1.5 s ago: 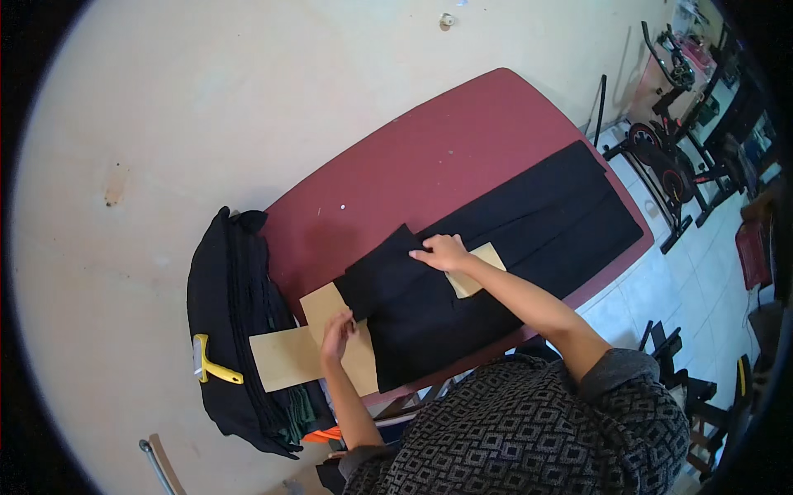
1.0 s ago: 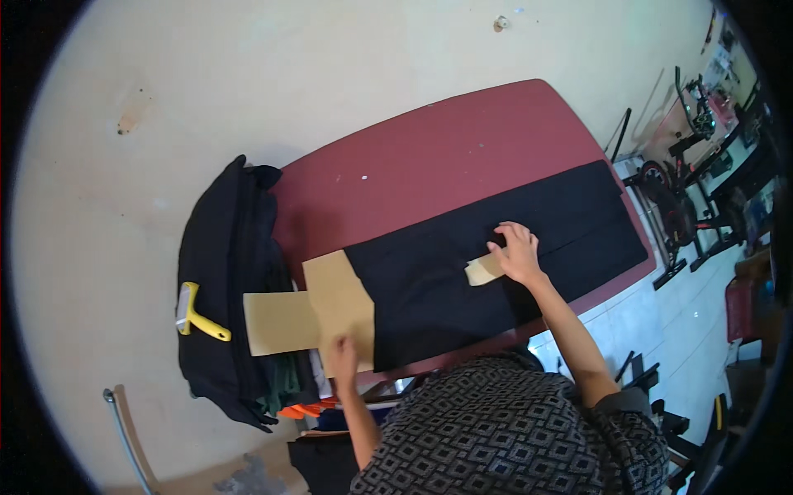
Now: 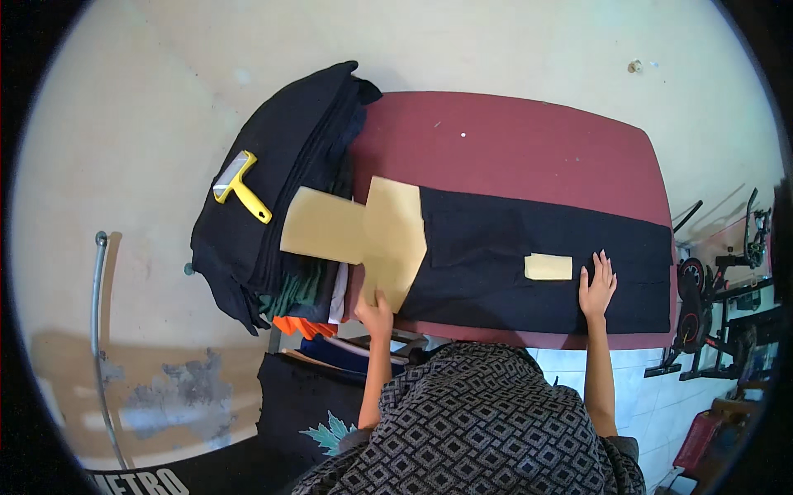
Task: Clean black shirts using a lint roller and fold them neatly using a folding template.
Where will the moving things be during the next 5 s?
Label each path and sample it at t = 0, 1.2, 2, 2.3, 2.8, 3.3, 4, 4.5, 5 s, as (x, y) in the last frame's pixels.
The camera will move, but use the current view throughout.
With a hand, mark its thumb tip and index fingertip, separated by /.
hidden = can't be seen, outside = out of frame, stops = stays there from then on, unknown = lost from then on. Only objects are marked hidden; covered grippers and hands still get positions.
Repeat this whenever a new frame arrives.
black T-shirt: (533, 266) (533, 266) (567, 271) (575, 276) (551, 261) (517, 261) (486, 263) (511, 253) (544, 257)
cardboard folding template: (390, 241) (435, 123) (467, 140) stops
left hand: (377, 290)/(370, 278) (365, 139)/(363, 133) (554, 227)/(547, 225) (641, 232)/(644, 220) (628, 232)/(621, 223) (513, 198)/(505, 198) (430, 196)/(422, 193) (425, 223)/(418, 215) (485, 278)/(466, 275)
right hand: (587, 270)/(597, 255) (583, 272)/(595, 257) (650, 305)/(658, 302) (651, 323)/(659, 325) (641, 307)/(649, 304) (491, 330)/(493, 314) (416, 320)/(415, 308) (472, 343)/(458, 329) (593, 300)/(594, 307)

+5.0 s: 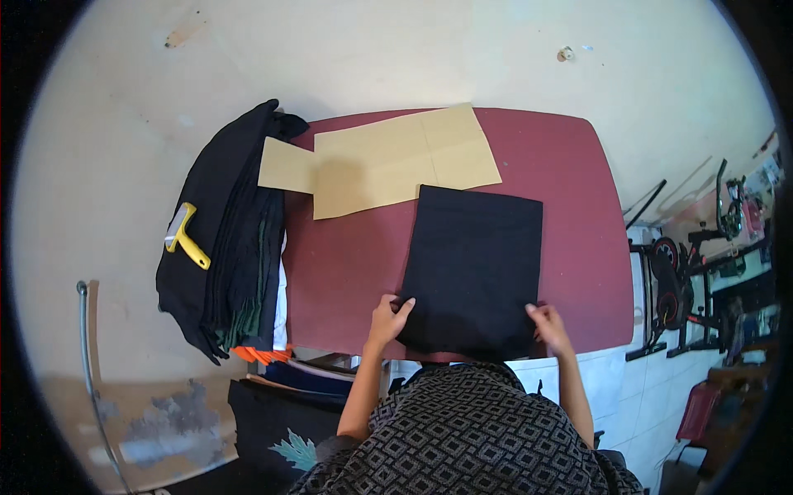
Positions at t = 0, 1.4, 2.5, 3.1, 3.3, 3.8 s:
black T-shirt: (472, 270) (252, 468) (268, 459) (280, 443) stops
left hand: (410, 299)/(395, 296) outside (349, 485)/(351, 488) (305, 427)/(308, 434) (255, 374)/(253, 372) (217, 294)/(207, 283)
right hand: (529, 308)/(534, 314) (216, 397)/(229, 410) (340, 412)/(349, 403) (377, 354)/(379, 349) (345, 320)/(346, 317) (207, 265)/(219, 244)

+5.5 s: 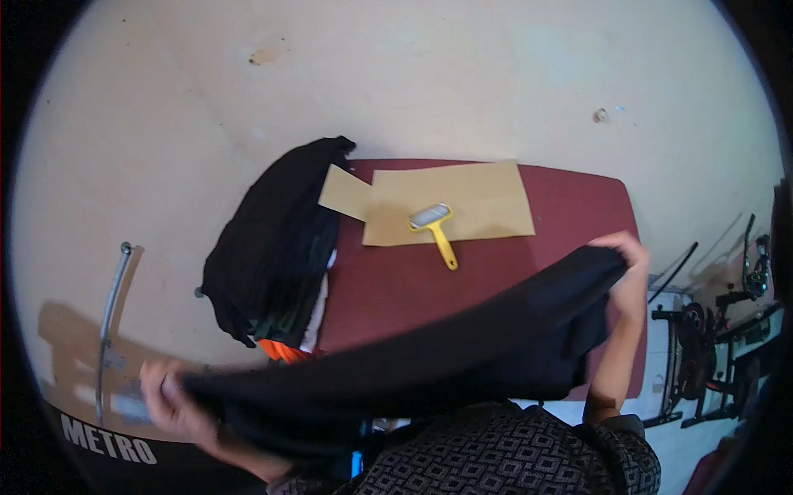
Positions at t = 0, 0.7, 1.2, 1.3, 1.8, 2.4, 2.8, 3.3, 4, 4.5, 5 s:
cardboard folding template: (434, 203) (434, 203) (434, 203) (434, 203) (434, 203) (434, 203) (434, 203) (444, 205) (419, 166) (261, 153) (269, 202)
yellow lint roller: (436, 228) (436, 228) (436, 228) (436, 228) (436, 228) (440, 228) (406, 218) (411, 219) (393, 170) (236, 196) (246, 231)
black T-shirt: (428, 365) (508, 340) (496, 335) (496, 335) (500, 342) (500, 342) (503, 343) (508, 345) (498, 341) (502, 337) (500, 332)
left hand: (157, 375)/(164, 367) (419, 355)/(420, 346) (424, 298)/(422, 289) (424, 298)/(421, 290) (427, 315)/(423, 310) (455, 242)/(451, 247) (407, 234)/(396, 226) (404, 234)/(389, 230) (380, 192)/(364, 177) (236, 211)/(230, 215) (252, 248)/(224, 269)
right hand: (588, 267)/(586, 251) (595, 391)/(602, 378) (588, 305)/(593, 300) (588, 305)/(593, 302) (566, 363)/(585, 341) (564, 352)/(581, 344) (568, 353)/(584, 345) (570, 353)/(586, 347) (569, 345)/(585, 343) (570, 342)/(585, 340) (567, 339)/(587, 339)

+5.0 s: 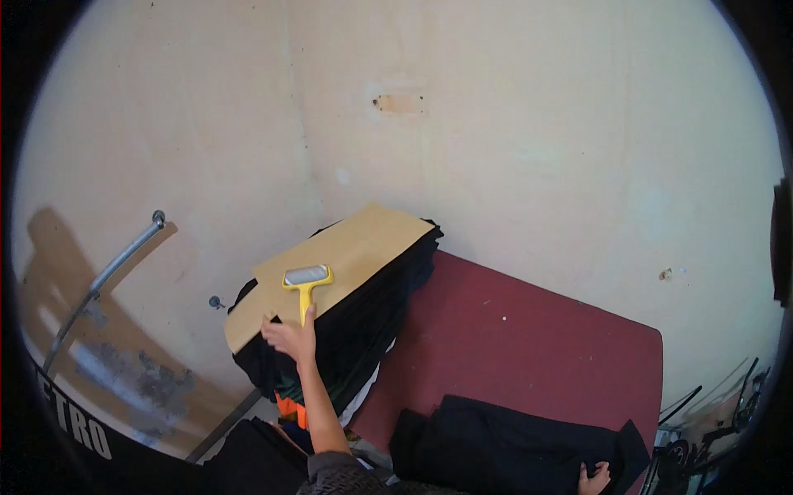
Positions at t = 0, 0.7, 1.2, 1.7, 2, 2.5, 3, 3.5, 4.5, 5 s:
black T-shirt: (514, 448) (518, 453) (530, 462) (632, 351) (655, 404) (689, 451) (610, 383) (518, 405) (563, 348) (630, 249)
left hand: (308, 310)/(267, 316) (477, 439)/(481, 414) (474, 419)/(477, 413) (459, 464)/(389, 383) outside unknown
right hand: (583, 464)/(599, 465) (581, 468)/(592, 466) (600, 471)/(606, 465) (764, 291)/(763, 282) (766, 301)/(764, 294) unknown

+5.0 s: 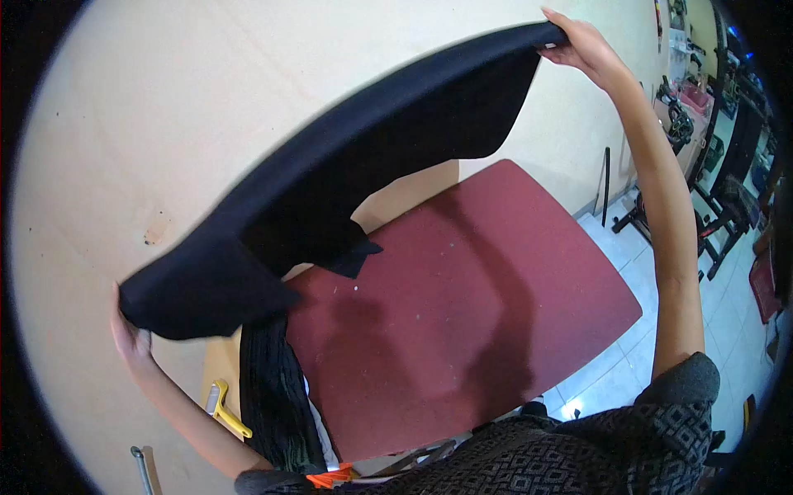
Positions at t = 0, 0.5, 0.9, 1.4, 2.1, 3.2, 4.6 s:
yellow lint roller: (222, 406) (222, 406) (222, 406) (222, 406) (311, 371) (375, 377) (493, 353)
black T-shirt: (347, 167) (451, 314) (455, 324) stops
left hand: (120, 288)/(130, 281) (349, 435)/(351, 438) (392, 454)/(389, 455) (261, 441)/(257, 449) (354, 395)/(349, 400) (374, 426)/(367, 427) (369, 421)/(356, 417)
right hand: (551, 24)/(545, 35) (605, 276)/(610, 286) (612, 303)/(621, 304) (611, 299)/(617, 291) (519, 356)/(518, 350) (384, 367)/(409, 380) (509, 340)/(518, 361)

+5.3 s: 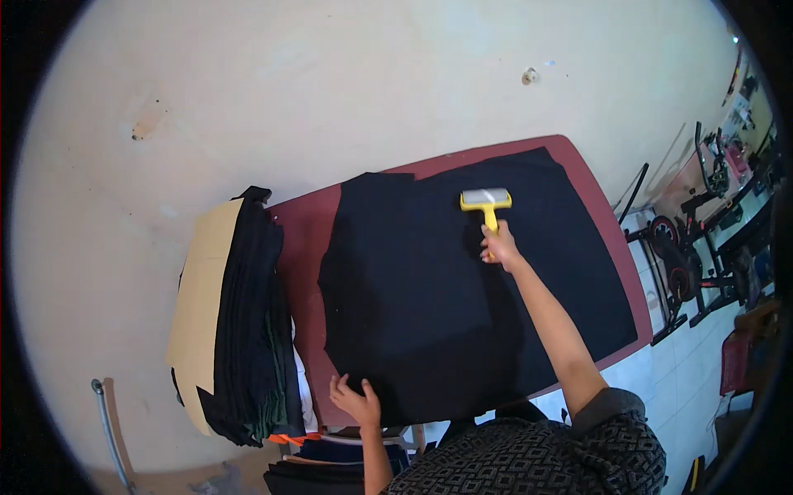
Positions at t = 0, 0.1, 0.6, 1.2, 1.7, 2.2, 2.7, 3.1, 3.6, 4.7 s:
yellow lint roller: (487, 205) (492, 205) (623, 314) (532, 170) (652, 324) (470, 355) (459, 354) (588, 297) (280, 263) (193, 339)
left hand: (367, 382)/(349, 375) (398, 379)/(381, 370) (510, 345)/(503, 327) (546, 383)/(537, 376) (605, 383)/(586, 348) (568, 388)/(554, 391) (527, 389)/(511, 388) (416, 398)/(407, 399) (379, 419)/(359, 414) (371, 420)/(369, 426)
right hand: (487, 226)/(491, 229) (501, 230)/(506, 223) (635, 336)/(633, 310) (535, 188)/(537, 172) (666, 331)/(661, 315) (492, 350)/(475, 341) (491, 347)/(471, 336) (609, 292)/(595, 279) (300, 287)/(302, 273) (596, 292)/(603, 280)

